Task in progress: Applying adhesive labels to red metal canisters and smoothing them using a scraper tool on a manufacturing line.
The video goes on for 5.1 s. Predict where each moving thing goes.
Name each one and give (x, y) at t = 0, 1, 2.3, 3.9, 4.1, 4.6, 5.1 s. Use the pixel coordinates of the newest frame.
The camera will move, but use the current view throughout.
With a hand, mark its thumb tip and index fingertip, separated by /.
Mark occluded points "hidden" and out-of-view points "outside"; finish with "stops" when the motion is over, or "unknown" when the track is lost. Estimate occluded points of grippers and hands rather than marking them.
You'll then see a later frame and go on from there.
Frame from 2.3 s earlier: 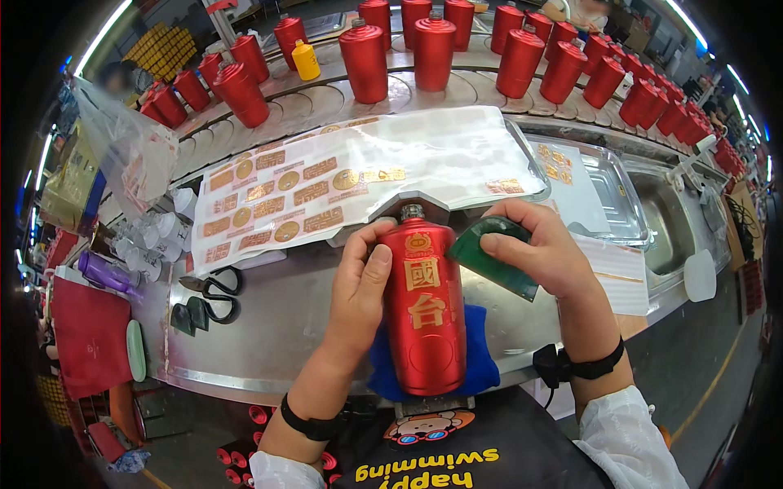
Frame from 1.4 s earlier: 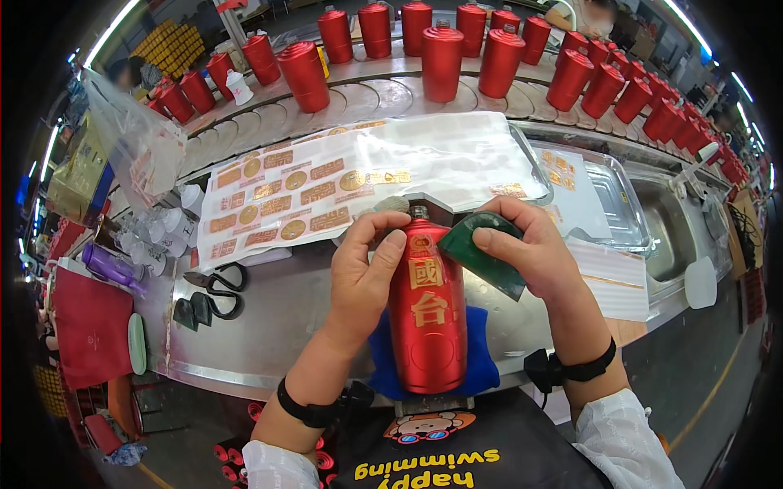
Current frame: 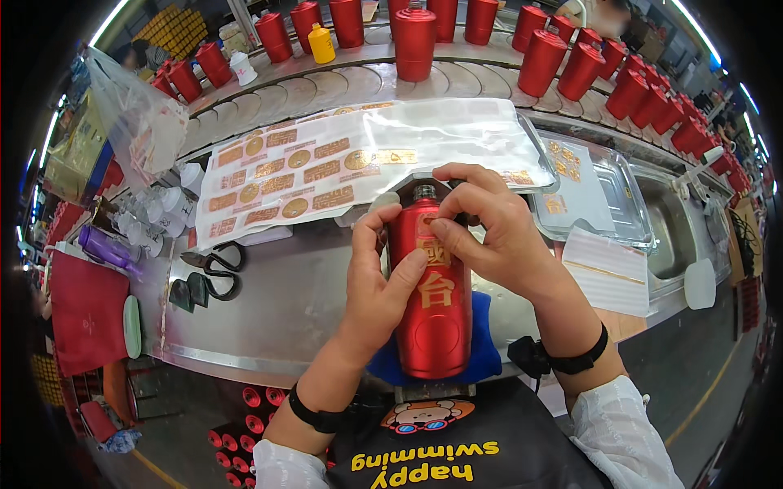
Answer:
left hand: (419, 253)/(399, 212) (434, 244)/(400, 207) (441, 241)/(407, 200) (405, 246)/(401, 213) (401, 252)/(395, 224) (422, 242)/(407, 243) (411, 241)/(402, 234)
right hand: (438, 228)/(449, 220) (441, 225)/(451, 215) (467, 260)/(466, 212) (462, 241)/(459, 201) (445, 226)/(448, 209) (454, 221)/(458, 200) (446, 240)/(462, 219)

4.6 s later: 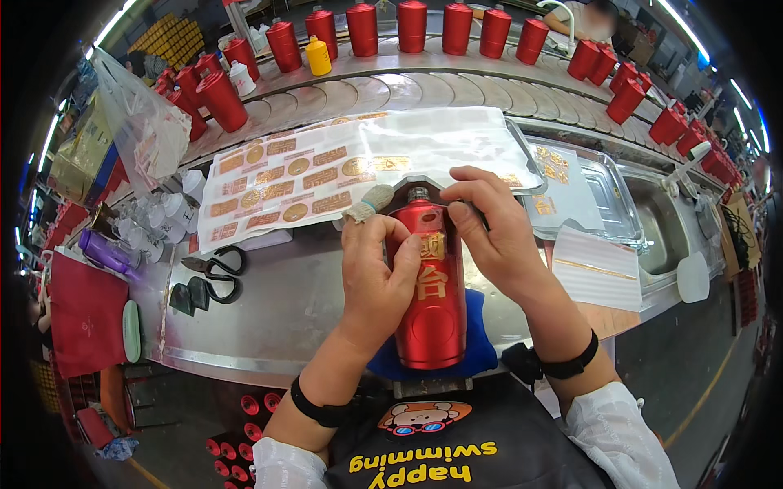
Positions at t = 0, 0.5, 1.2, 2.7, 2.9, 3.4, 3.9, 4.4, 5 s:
red metal bottle with gold characters: (428, 284) (427, 284) (427, 282) (422, 282) (421, 282) stops
green scraper with black grip: hidden (467, 228) (497, 235) (463, 245) (462, 244) (457, 243) (481, 230) (426, 158) (467, 216)
left hand: (415, 239)/(402, 241) (406, 239)/(396, 233) (416, 249)/(422, 214) (397, 243)/(388, 223) (402, 248)/(390, 237) (399, 237)/(391, 240) (417, 279)/(416, 232) (399, 289)/(386, 243) (425, 301)/(427, 241)
right hand: (445, 219)/(449, 200) (438, 238)/(453, 219) (497, 227)/(501, 201) (459, 234)/(456, 214) (458, 234)/(454, 213) (453, 232)/(452, 213) (473, 221)/(474, 201) (423, 176)/(424, 157) (462, 208)/(464, 191)

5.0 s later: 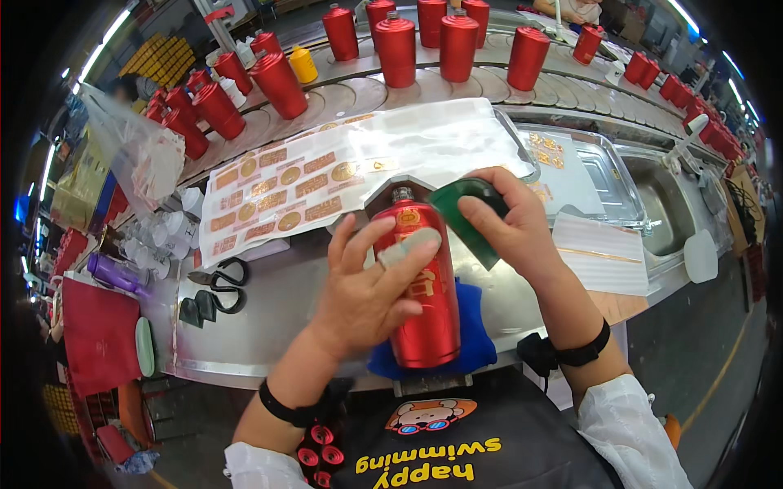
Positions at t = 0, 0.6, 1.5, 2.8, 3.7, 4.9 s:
gold label strip with round medallion: (344, 171) (344, 171) (344, 171) (337, 171) (454, 143) (566, 152)
left hand: (428, 306)/(427, 243) (425, 354)/(367, 296) (407, 356)/(379, 289) (389, 352)/(375, 309) (400, 142)/(389, 143) (327, 281)/(330, 288)
right hand: (461, 205)/(463, 188) (440, 328)/(432, 323) (473, 134)/(442, 139) (372, 168)/(371, 158) (479, 125)/(471, 127) (587, 140)/(588, 138)

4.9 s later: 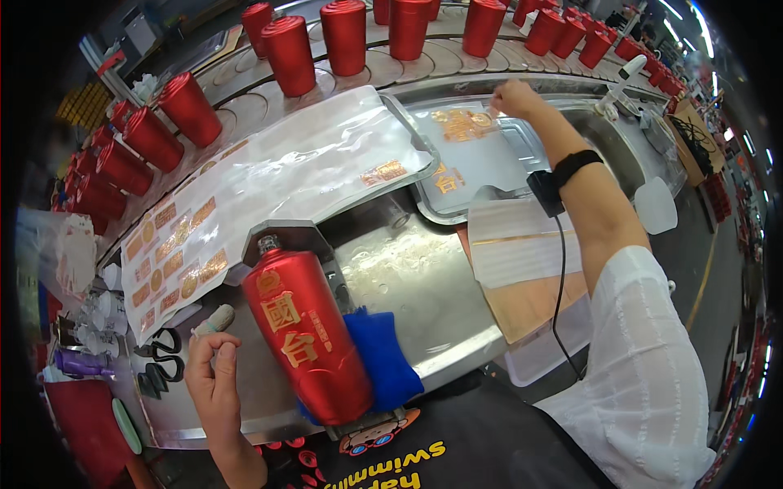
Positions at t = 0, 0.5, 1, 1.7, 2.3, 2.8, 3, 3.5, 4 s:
green scraper with black grip: hidden (483, 79) (424, 360) (431, 340) (426, 336) stops
gold label strip with round medallion: (471, 122) (317, 253) outside (300, 435) (303, 424) (302, 419) (303, 414) (299, 419) (305, 416)
left hand: (228, 344)/(234, 348) (243, 317)/(211, 268) (303, 400)/(308, 397) (300, 374)/(305, 380) stops
right hand: (497, 102)/(499, 100) (404, 109)/(421, 92) (379, 376)/(393, 364) (391, 347)/(396, 343) (387, 343)/(393, 339) stops

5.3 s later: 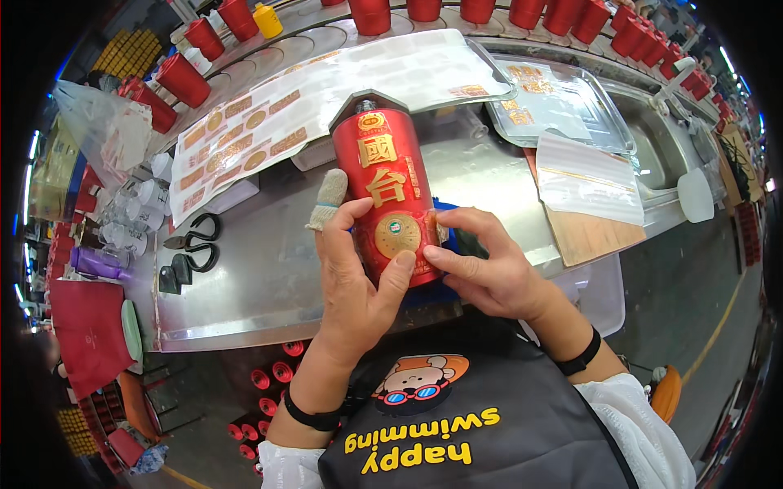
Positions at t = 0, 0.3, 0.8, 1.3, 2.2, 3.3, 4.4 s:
green scraper with black grip: hidden hidden hidden hidden (422, 279) (479, 245) (482, 206)
gold label strip with round medallion: (398, 235) (395, 236) (395, 237) (405, 235) (420, 230) (401, 238) (404, 238)
left hand: (406, 256)/(366, 205) (401, 257)/(363, 208) (388, 256)/(354, 209) (378, 261)/(354, 212) (421, 283)/(367, 209) (398, 272)/(350, 200) (358, 256)/(346, 219)
right hand: (451, 276)/(427, 254) (458, 286)/(438, 259) (452, 290)/(432, 260) (443, 277)/(423, 252) (452, 304)/(436, 292) (469, 234)/(469, 221) (471, 200)/(469, 176)

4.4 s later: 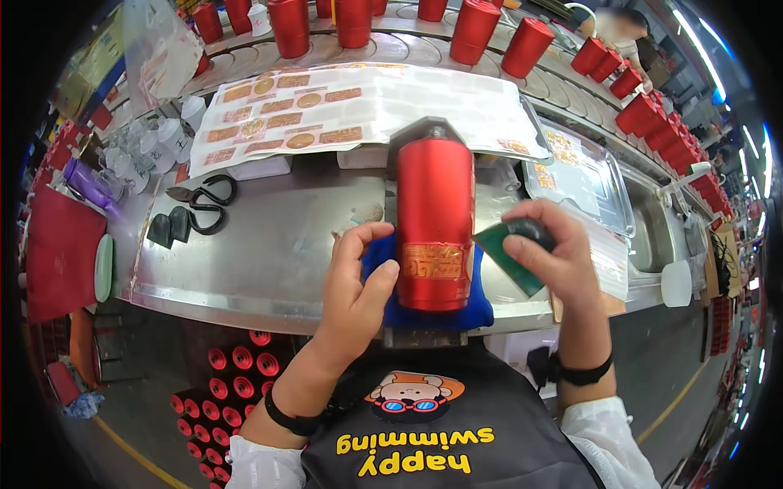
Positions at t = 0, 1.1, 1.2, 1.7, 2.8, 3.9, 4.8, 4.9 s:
green scraper with black grip: (514, 252) (492, 208) (484, 208) (459, 218) hidden hidden hidden hidden
left hand: (388, 266)/(382, 227) (400, 276)/(396, 251) (401, 277)/(396, 252) (407, 273)/(399, 241) (400, 256)/(388, 258) (400, 252)/(389, 255) stops
right hand: (507, 244)/(509, 223) (473, 214)/(460, 194) (462, 218)/(449, 197) (445, 232)/(427, 208) (428, 262)/(476, 198) (454, 247)/(475, 200) stops

